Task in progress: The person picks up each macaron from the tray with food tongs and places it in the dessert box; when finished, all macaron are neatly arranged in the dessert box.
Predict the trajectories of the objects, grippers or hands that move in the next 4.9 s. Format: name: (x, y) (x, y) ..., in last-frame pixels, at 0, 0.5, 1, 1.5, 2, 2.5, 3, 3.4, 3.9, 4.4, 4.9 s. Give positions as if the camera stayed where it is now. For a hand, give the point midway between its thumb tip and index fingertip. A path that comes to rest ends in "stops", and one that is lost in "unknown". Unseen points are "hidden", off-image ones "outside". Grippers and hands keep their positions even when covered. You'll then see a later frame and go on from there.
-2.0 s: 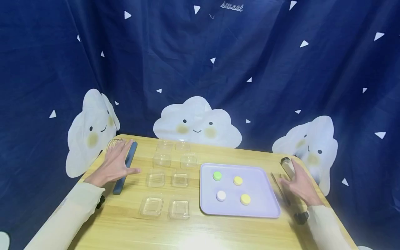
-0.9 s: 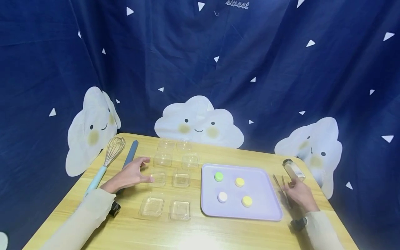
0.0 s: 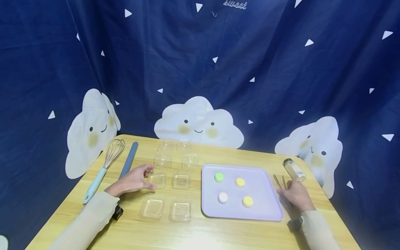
metal food tongs: (282, 185) (282, 185) (283, 183) (283, 174) (278, 164) (263, 156) (244, 160) (230, 171) (225, 175) (227, 178) (229, 179)
right hand: (283, 193) (282, 190) (284, 189) (284, 178) (280, 168) (265, 159) (246, 163) (232, 176) (227, 180) (228, 183) (231, 184)

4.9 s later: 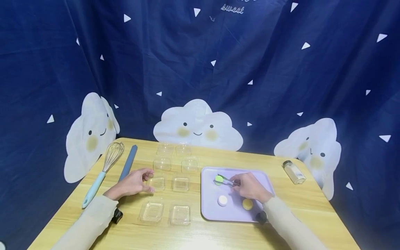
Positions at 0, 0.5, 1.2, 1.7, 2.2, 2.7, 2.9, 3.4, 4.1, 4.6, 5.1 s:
metal food tongs: (228, 181) (228, 182) (228, 177) (217, 165) (181, 169) (163, 178) (163, 178) (167, 179) (165, 179) (167, 179) (173, 173)
green macaron: (219, 178) (218, 180) (218, 175) (207, 163) (172, 169) (153, 180) (154, 180) (160, 182) stops
right hand: (230, 186) (230, 185) (230, 179) (219, 167) (184, 171) (164, 179) (164, 180) (170, 181) (167, 182) (170, 181) (175, 174)

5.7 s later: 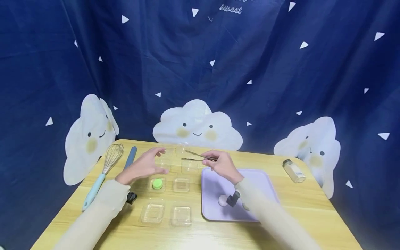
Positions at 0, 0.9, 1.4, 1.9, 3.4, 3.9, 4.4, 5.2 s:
metal food tongs: (200, 157) (244, 167) (253, 179) (254, 184) (253, 173) (247, 157) (221, 155) (195, 179)
yellow macaron: (240, 184) (240, 184) (240, 184) (240, 184) (241, 170) (236, 150) (208, 149) (184, 179)
left hand: (166, 160) (175, 181) (177, 181) (177, 183) stops
right hand: (201, 160) (245, 170) (255, 182) (256, 186) (256, 175) (249, 159) (223, 157) (198, 181)

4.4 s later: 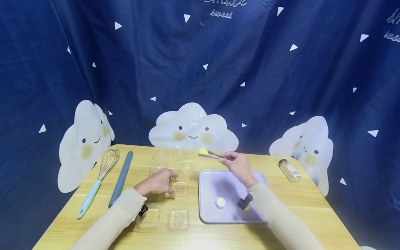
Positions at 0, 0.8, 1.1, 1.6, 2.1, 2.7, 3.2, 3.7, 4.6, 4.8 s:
metal food tongs: (216, 156) (192, 181) (189, 184) (190, 184) (190, 184) (195, 172) (218, 168) (231, 185) (233, 201) (233, 200)
yellow macaron: (203, 151) (180, 182) (178, 185) stops
left hand: (176, 187) (176, 187) (176, 187) (176, 187) (176, 188) (168, 174) (147, 196) (142, 210) (145, 217) (146, 217)
right hand: (218, 158) (194, 183) (191, 185) (192, 186) (192, 185) (197, 174) (220, 170) (234, 187) (237, 203) (237, 201)

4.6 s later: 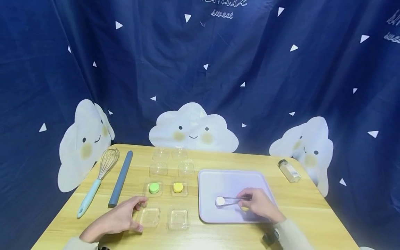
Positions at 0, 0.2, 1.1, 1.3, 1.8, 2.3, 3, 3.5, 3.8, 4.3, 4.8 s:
metal food tongs: (233, 201) (233, 200) (236, 182) (236, 172) (221, 163) (187, 177) (163, 207) (162, 210) (161, 210) (161, 210) (171, 199)
pale pink macaron: (220, 201) (220, 200) (222, 179) (221, 168) (206, 157) (170, 175) (147, 212) (148, 216) stops
left hand: (144, 217) (146, 216) (145, 217) (146, 217) (146, 217) (146, 216) (146, 217) (146, 217) (146, 217) (146, 216) (143, 207)
right hand: (237, 203) (237, 201) (239, 185) (238, 175) (223, 164) (190, 177) (165, 207) (163, 211) (162, 211) (164, 211) (174, 199)

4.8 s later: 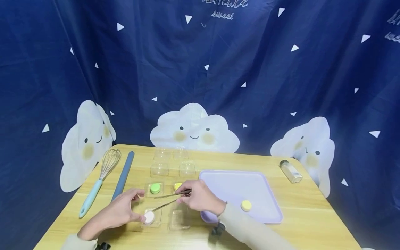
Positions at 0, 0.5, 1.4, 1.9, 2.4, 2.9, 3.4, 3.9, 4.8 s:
metal food tongs: (172, 199) (205, 178) (256, 195) (259, 202) (260, 206) (258, 204) (256, 196) (252, 175) (208, 184)
yellow macaron: (246, 206) (246, 206) (246, 206) (246, 206) (246, 204) (244, 203) (241, 193) (238, 169) (191, 183)
left hand: (145, 207) (164, 194) (175, 216) (174, 218) (174, 217) (173, 215) stops
right hand: (175, 199) (206, 180) (258, 198) (262, 205) (264, 209) (262, 207) (258, 197) (256, 178) (210, 185)

